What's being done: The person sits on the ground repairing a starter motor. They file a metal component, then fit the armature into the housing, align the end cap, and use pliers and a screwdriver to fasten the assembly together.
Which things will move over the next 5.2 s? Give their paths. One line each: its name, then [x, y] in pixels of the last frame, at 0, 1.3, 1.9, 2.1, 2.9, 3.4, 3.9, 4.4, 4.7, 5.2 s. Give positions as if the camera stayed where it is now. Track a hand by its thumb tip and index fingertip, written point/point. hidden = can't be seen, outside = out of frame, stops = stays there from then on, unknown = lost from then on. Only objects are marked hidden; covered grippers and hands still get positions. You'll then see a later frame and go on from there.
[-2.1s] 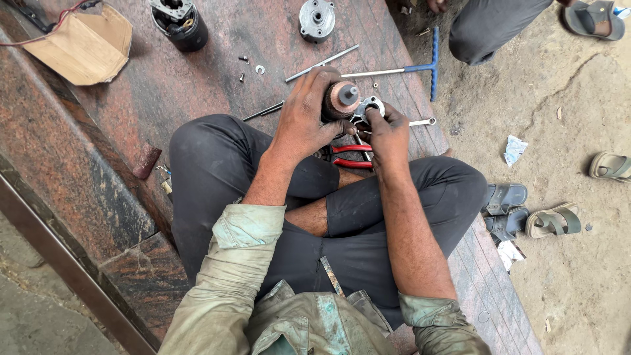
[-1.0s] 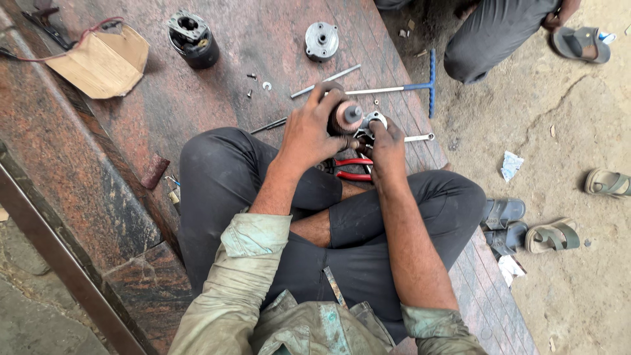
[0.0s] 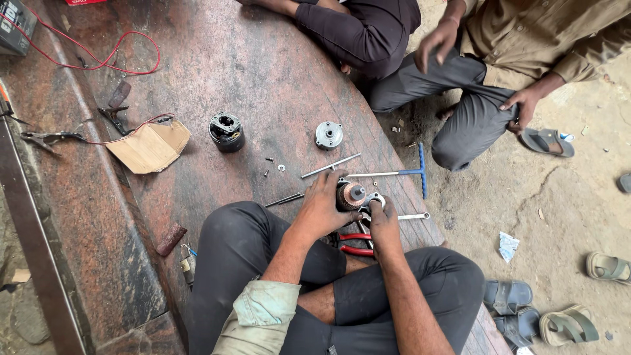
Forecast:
copper armature in silver drive housing: [355, 199] [352, 200] [348, 199] [347, 200] [347, 201] [347, 200] [347, 199] [346, 200] [341, 200] [339, 198]
left hand: [359, 219]/[343, 171] [357, 220]/[337, 171] [350, 221]/[331, 170] [344, 225]/[331, 173] [345, 227]/[330, 175] [345, 226]/[328, 173] [346, 226]/[328, 173] [347, 227]/[329, 174] [285, 178]/[254, 142] [251, 134]/[207, 103]

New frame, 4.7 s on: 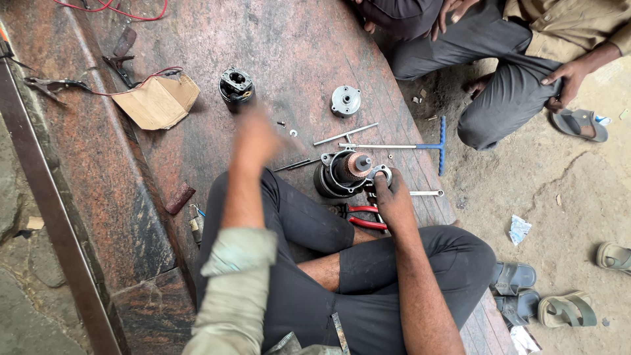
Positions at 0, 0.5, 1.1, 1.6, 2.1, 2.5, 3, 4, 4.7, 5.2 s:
copper armature in silver drive housing: [354, 170] [351, 168] [348, 168] [352, 169] [361, 183] [365, 175] [364, 176] [352, 193] [337, 185] [335, 181]
black field housing with brush plate: [237, 90] [237, 89] [249, 84] [301, 124] [358, 143] [365, 156] [359, 163] [347, 164] [358, 156] [357, 159]
left hand: [297, 143]/[266, 102] [263, 92]/[217, 55] [243, 56]/[242, 58] [285, 130]/[293, 105] [377, 177]/[316, 107] [383, 191]/[340, 124] [364, 193]/[357, 139] [335, 200]/[358, 142] [337, 183]/[337, 139] [339, 187]/[346, 139]
right hand: [379, 173]/[378, 173] [376, 173]/[379, 172] [374, 174]/[384, 169] [375, 177]/[383, 162] [376, 178]/[383, 162] [376, 180]/[385, 162] [375, 182]/[386, 164] [360, 198]/[371, 195] [361, 188]/[377, 165] [343, 184]/[372, 146]

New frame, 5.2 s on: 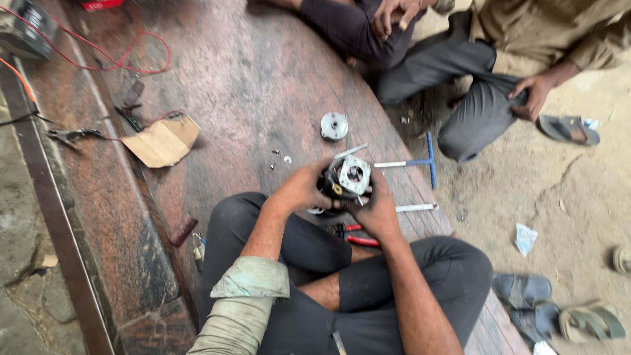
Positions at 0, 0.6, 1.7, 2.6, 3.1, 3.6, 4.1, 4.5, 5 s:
copper armature in silver drive housing: [327, 202] [338, 207] [342, 208] hidden hidden hidden [337, 209] [346, 214] [358, 220]
black field housing with brush plate: [346, 179] [347, 189] [349, 189] [349, 188] [348, 188] [353, 189] [351, 177] [344, 180] [358, 215]
left hand: [332, 207]/[335, 162] [331, 217]/[330, 169] [329, 206]/[337, 166] [339, 218]/[337, 163] [340, 217]/[338, 165] [341, 224]/[339, 167] [341, 202]/[337, 155] [336, 200]/[331, 154] [352, 240]/[347, 191]
right hand: [335, 203]/[359, 167] [330, 216]/[348, 180] [326, 215]/[348, 176] [376, 217]/[412, 168] [367, 202]/[394, 158] [329, 224]/[350, 201] [325, 214]/[347, 196] [330, 201]/[331, 186] [373, 209]/[371, 194]

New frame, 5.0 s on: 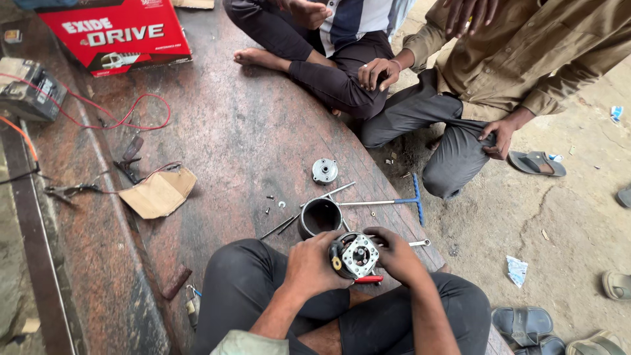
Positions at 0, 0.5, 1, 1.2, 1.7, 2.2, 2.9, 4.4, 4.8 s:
copper armature in silver drive housing: [355, 261] [353, 265] [356, 265] [356, 265] [355, 263] [355, 261] [353, 257] [328, 257] [320, 257]
left hand: [350, 282]/[342, 233] [344, 280]/[339, 239] [346, 284]/[341, 242] [345, 283]/[342, 240] [349, 282]/[343, 238] [342, 280]/[343, 239] [343, 277]/[336, 233] [357, 257]/[336, 233] [348, 253]/[330, 234]
right hand: [368, 249]/[364, 234] [361, 245]/[351, 242] [361, 249]/[352, 243] [361, 249]/[353, 242] [363, 242]/[356, 237] [364, 239]/[356, 241] [359, 251]/[355, 236] [361, 255]/[351, 235] [353, 259]/[348, 235]

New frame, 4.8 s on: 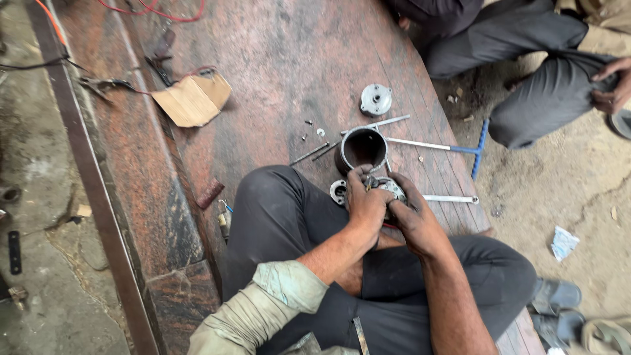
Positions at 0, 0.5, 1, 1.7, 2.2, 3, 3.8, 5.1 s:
copper armature in silver drive housing: [355, 194] [352, 190] [381, 200] [383, 200] [385, 200] [381, 198] [387, 197] [387, 203]
left hand: [388, 196]/[370, 171] [385, 199]/[377, 173] [382, 205]/[386, 176] [384, 195]/[391, 161] [386, 187]/[380, 165] [378, 186]/[381, 171] [386, 215]/[381, 172] [364, 179]/[368, 178]
right hand: [392, 203]/[390, 176] [390, 205]/[392, 174] [390, 203]/[393, 180] [390, 197]/[395, 170] [395, 191]/[396, 172] [394, 192]/[390, 181] [376, 214]/[397, 174] [369, 221]/[391, 181]

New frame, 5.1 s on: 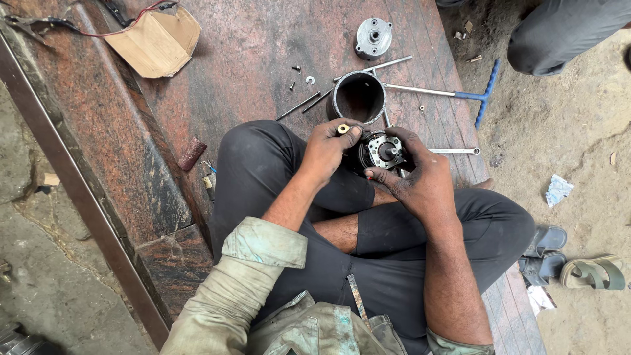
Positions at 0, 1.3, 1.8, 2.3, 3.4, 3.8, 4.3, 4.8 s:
left hand: [360, 131]/[364, 129] [361, 117]/[363, 116] [353, 113]/[357, 116] [356, 110]/[356, 102] [371, 122]/[373, 113] [364, 117]/[369, 116] stops
right hand: [366, 177]/[391, 131] [367, 166]/[389, 132] [362, 160]/[389, 127] [359, 173]/[387, 126] [373, 159]/[397, 120] [379, 166]/[396, 120] [413, 93]/[420, 68] [374, 48]/[382, 3]

